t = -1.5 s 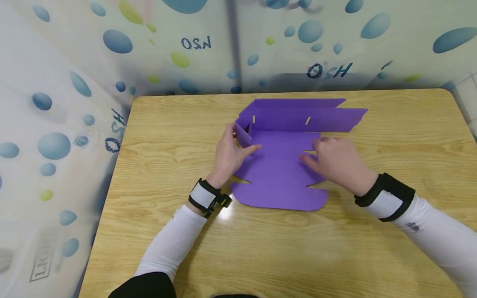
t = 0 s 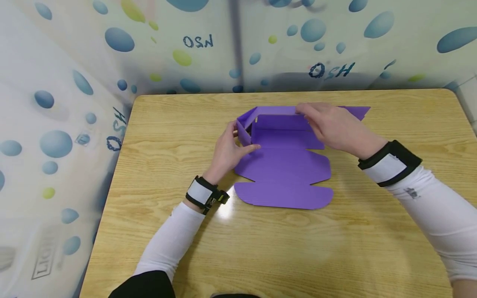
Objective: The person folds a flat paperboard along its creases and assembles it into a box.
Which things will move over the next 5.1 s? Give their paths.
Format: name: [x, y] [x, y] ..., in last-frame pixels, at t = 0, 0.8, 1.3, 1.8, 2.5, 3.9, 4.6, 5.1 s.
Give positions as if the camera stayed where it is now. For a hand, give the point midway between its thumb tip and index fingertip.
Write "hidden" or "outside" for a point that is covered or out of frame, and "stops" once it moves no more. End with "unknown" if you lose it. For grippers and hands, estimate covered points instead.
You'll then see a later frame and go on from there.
left hand: [256, 134] [263, 137] [271, 136] [268, 131] [270, 127] [261, 123] stops
right hand: [307, 115] [308, 122] [308, 123] [308, 124] [308, 127] [301, 128] [299, 121] [298, 120]

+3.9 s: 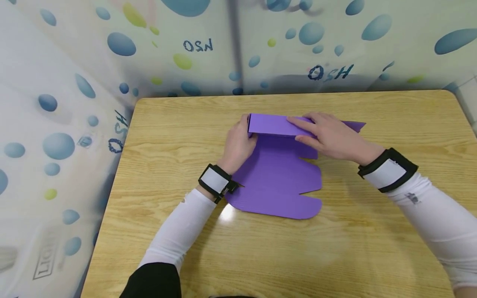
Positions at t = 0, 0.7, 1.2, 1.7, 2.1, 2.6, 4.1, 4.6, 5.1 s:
left hand: [260, 125] [258, 124] [257, 123] [257, 122] [258, 123] [256, 125] [257, 124] [256, 123] [248, 121]
right hand: [299, 130] [298, 122] [297, 121] [295, 120] [296, 123] [296, 123] [292, 138] [335, 126] [339, 126]

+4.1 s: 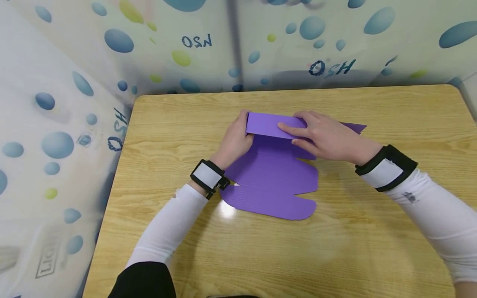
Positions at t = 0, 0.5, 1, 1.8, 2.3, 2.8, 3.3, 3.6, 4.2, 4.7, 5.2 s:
left hand: [257, 121] [256, 120] [248, 118] [247, 119] [253, 123] stops
right hand: [293, 136] [336, 123] [340, 122] [311, 142] [306, 143] [301, 146] [298, 150] [300, 150] [326, 127] [322, 127] [320, 129]

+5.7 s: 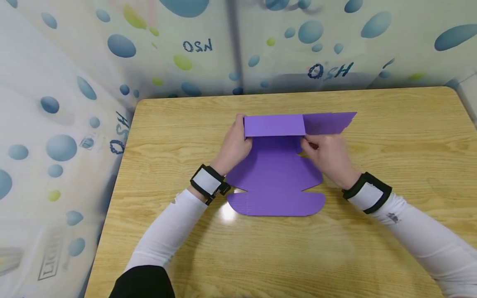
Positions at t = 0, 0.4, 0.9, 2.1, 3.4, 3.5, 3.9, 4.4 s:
right hand: [309, 144] [310, 148] [311, 147] [338, 120] [336, 143] [336, 145] [321, 158] [309, 158]

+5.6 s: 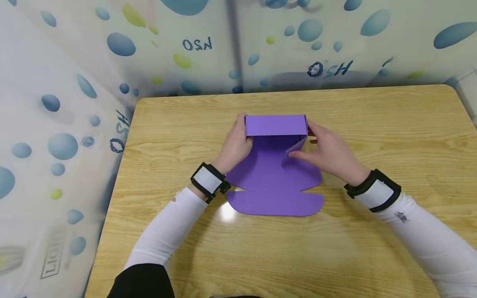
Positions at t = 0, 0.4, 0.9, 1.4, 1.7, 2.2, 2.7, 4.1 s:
right hand: [299, 139] [302, 128] [305, 124] [306, 122] [307, 121] [307, 119] [303, 113] [305, 126]

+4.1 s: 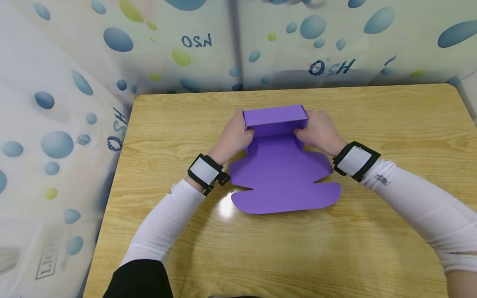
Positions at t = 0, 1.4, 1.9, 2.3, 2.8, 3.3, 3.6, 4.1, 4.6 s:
purple paperboard box: [279, 153] [292, 150] [271, 148] [266, 145] [269, 144] [276, 147] [276, 144] [277, 143] [277, 141]
left hand: [254, 123] [262, 130] [247, 120] [241, 117] [255, 112] [256, 122] [253, 125] [258, 116] [259, 104]
right hand: [305, 129] [307, 122] [313, 138] [314, 161] [316, 167] [328, 136] [326, 129] [326, 149] [330, 143]

